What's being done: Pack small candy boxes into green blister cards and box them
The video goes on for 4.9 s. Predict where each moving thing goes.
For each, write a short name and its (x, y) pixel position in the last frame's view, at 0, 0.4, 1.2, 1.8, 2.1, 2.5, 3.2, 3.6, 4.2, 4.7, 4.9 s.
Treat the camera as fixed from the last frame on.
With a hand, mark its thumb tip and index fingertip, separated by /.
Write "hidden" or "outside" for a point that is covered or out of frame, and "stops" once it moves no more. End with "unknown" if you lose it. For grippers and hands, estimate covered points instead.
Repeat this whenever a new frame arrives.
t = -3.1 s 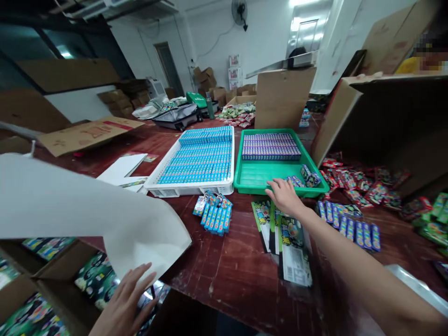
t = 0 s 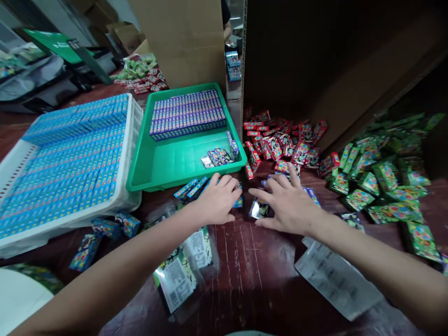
blue candy box: (237, 201) (243, 217) (242, 213) stops
blue candy box: (113, 273) (113, 273) (214, 200) (242, 254) (244, 255) (243, 244) stops
blue candy box: (213, 190) (213, 190) (213, 190) (213, 190) (213, 190) (213, 190) (213, 190) (212, 194) (225, 282) (246, 289) (234, 295)
purple candy box: (259, 208) (265, 217) (258, 214) stops
purple candy box: (254, 199) (254, 199) (264, 176) (275, 189) (277, 267) (261, 246) (261, 243) stops
purple candy box: (260, 202) (260, 202) (260, 202) (260, 202) (260, 202) (260, 202) (260, 202) (273, 181) (293, 327) (273, 293) (273, 296)
left hand: (234, 211)/(241, 191) (242, 223)/(248, 192) (214, 211)/(233, 184) (242, 284)/(247, 232) (242, 279)/(247, 241) (244, 264)/(250, 235) (244, 252)/(241, 227) (206, 202)/(226, 178) (220, 301)/(236, 253) (240, 314)/(246, 280) (226, 318)/(243, 280)
right hand: (257, 219)/(254, 193) (264, 212)/(276, 216) (269, 203)/(260, 172) (270, 209)/(264, 178) (285, 286)/(273, 254) (269, 267)/(260, 242) (270, 223)/(272, 212) (280, 194)/(263, 171) (310, 325)/outside (290, 319)/(267, 278) (293, 317)/(263, 284)

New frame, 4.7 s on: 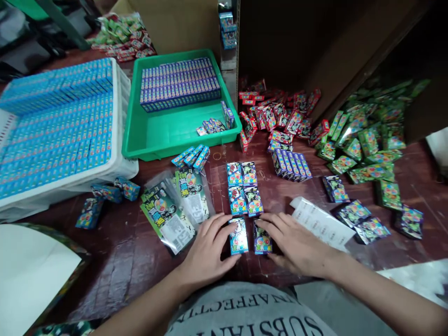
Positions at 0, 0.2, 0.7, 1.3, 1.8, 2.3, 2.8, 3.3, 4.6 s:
blue candy box: (239, 236) (228, 240) (233, 222) (234, 232) stops
blue candy box: (202, 158) (202, 158) (202, 158) (207, 160) (238, 177) (236, 173) (237, 174) (234, 172) (234, 172)
blue candy box: (193, 155) (193, 155) (193, 155) (193, 155) (193, 155) (193, 155) (193, 155) hidden (237, 211)
purple candy box: (280, 162) (280, 162) (280, 162) (274, 157) (257, 170) (258, 159) (249, 168) stops
purple candy box: (287, 163) (287, 163) (287, 163) (287, 163) (287, 163) (287, 163) (287, 163) (284, 161) (266, 211)
left hand: (234, 254)/(238, 228) (222, 256)/(236, 229) (240, 249)/(252, 224) (209, 167)/(215, 145) (239, 192)/(249, 154) (237, 182)/(239, 158) (238, 185)/(239, 157) (196, 158)/(215, 154) (232, 213)/(232, 201)
right hand: (275, 254)/(257, 226) (277, 252)/(253, 231) (272, 260)/(253, 229) (274, 173)/(263, 144) (256, 182)/(251, 152) (271, 149)/(265, 150) (253, 164)/(257, 164) (284, 173)/(269, 145) (265, 220)/(270, 209)

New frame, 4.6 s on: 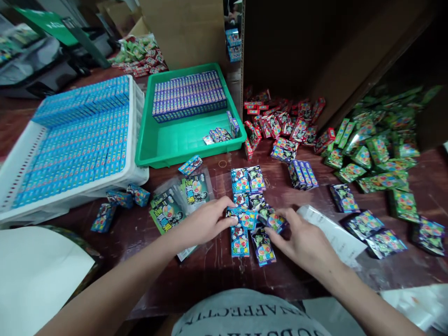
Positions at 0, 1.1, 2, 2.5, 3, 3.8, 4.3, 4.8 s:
blue candy box: (242, 218) (242, 200) stops
blue candy box: (190, 165) (205, 173) (235, 257) (241, 229) stops
blue candy box: (139, 195) (139, 195) (139, 195) (139, 195) (138, 199) (236, 170) stops
blue candy box: (120, 199) (120, 199) (120, 199) (120, 199) (120, 199) (120, 199) (120, 199) (205, 173)
purple candy box: (272, 219) (261, 200) stops
purple candy box: (297, 175) (286, 178) (271, 250) (263, 231) (264, 235) stops
purple candy box: (304, 175) (304, 175) (304, 175) (304, 175) (291, 170) (270, 162) (258, 156) (260, 173)
left hand: (237, 221)/(237, 208) (196, 180)/(202, 174) (236, 272)/(237, 240) (246, 251)/(247, 226) (147, 200)/(124, 192) (237, 182)/(240, 155) (241, 185)/(239, 156) (209, 175)/(200, 156)
right hand: (270, 228)/(275, 218) (297, 197)/(287, 162) (266, 262)/(271, 234) (260, 259)/(262, 234) unknown

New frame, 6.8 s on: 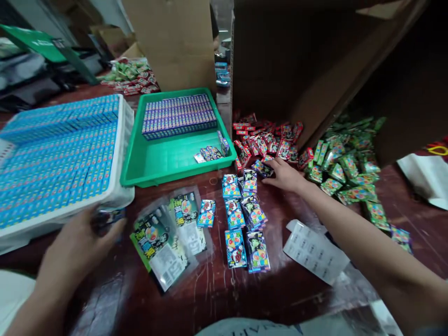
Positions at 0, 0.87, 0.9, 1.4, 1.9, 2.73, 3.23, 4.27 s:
green blister card in clear sleeve: (159, 247) (159, 247) (159, 247) (159, 247) (159, 247) (159, 247) (159, 247) (171, 242)
blue candy box: (206, 213) (206, 213) (206, 213) (206, 213) (206, 213) (206, 215) (231, 221) (226, 230)
purple candy box: (263, 168) (273, 236) (272, 240) (269, 261) (285, 249) (264, 258) (261, 261) (251, 276)
right hand: (263, 180)/(262, 163) (293, 238)/(271, 228) (294, 242)/(270, 233) (294, 260)/(268, 252) (305, 252)/(282, 238) (269, 284)/(264, 239) (271, 282)/(257, 240) (243, 292)/(234, 270)

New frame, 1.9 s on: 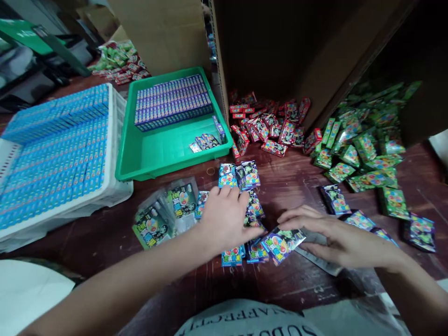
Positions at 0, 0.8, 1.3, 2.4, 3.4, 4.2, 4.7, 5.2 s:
green blister card in clear sleeve: (155, 227) (155, 227) (155, 227) (171, 234) (170, 254) outside outside outside
blue candy box: (202, 203) (201, 207) (226, 212) stops
purple candy box: (283, 243) (261, 252) (258, 256) (245, 273) (250, 272) stops
left hand: (261, 226)/(243, 200) (206, 219)/(208, 188) (229, 230)/(218, 198) (164, 232)/(146, 218) (162, 247)/(148, 229) outside/(116, 309) outside outside/(173, 310)
right hand: (305, 247)/(280, 232) (267, 275)/(262, 232) (269, 274)/(253, 234) (238, 284)/(227, 266) (137, 265)/(131, 248) outside/(78, 318) outside (179, 329)/(182, 304)

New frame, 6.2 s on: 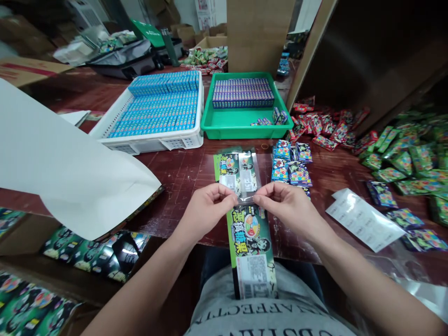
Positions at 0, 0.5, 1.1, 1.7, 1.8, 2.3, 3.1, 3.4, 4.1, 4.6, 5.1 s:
green blister card in clear sleeve: (251, 252) (255, 243) (253, 235) (257, 229) (259, 228) (239, 219) (258, 225) (257, 225) (242, 209) (240, 204) (233, 195)
blue candy box: (282, 191) (282, 191) (277, 193) (304, 181) (310, 174) (253, 174) (290, 196) (285, 199) (292, 215) (293, 211) (299, 205)
purple candy box: (305, 196) (305, 196) (305, 196) (305, 196) (305, 196) (307, 196) (311, 196) (303, 201) (320, 218) (322, 214) (328, 206)
left hand: (237, 199)/(235, 201) (238, 199)/(236, 205) (252, 200)/(244, 203) (269, 181)/(267, 184) (274, 182)/(270, 183) (253, 174)/(252, 175) (293, 185)/(289, 185) (286, 182)/(280, 186) (225, 174)/(220, 171) (219, 177)/(212, 175) (214, 170)/(206, 166)
right hand: (255, 197)/(257, 199) (267, 221)/(259, 203) (272, 206)/(273, 182) (321, 179)/(321, 185) (321, 177)/(320, 185) (285, 218)/(266, 184) (300, 217)/(298, 177) (288, 222)/(285, 179) (301, 243)/(297, 193) (306, 237)/(298, 189) (310, 226)/(297, 181)

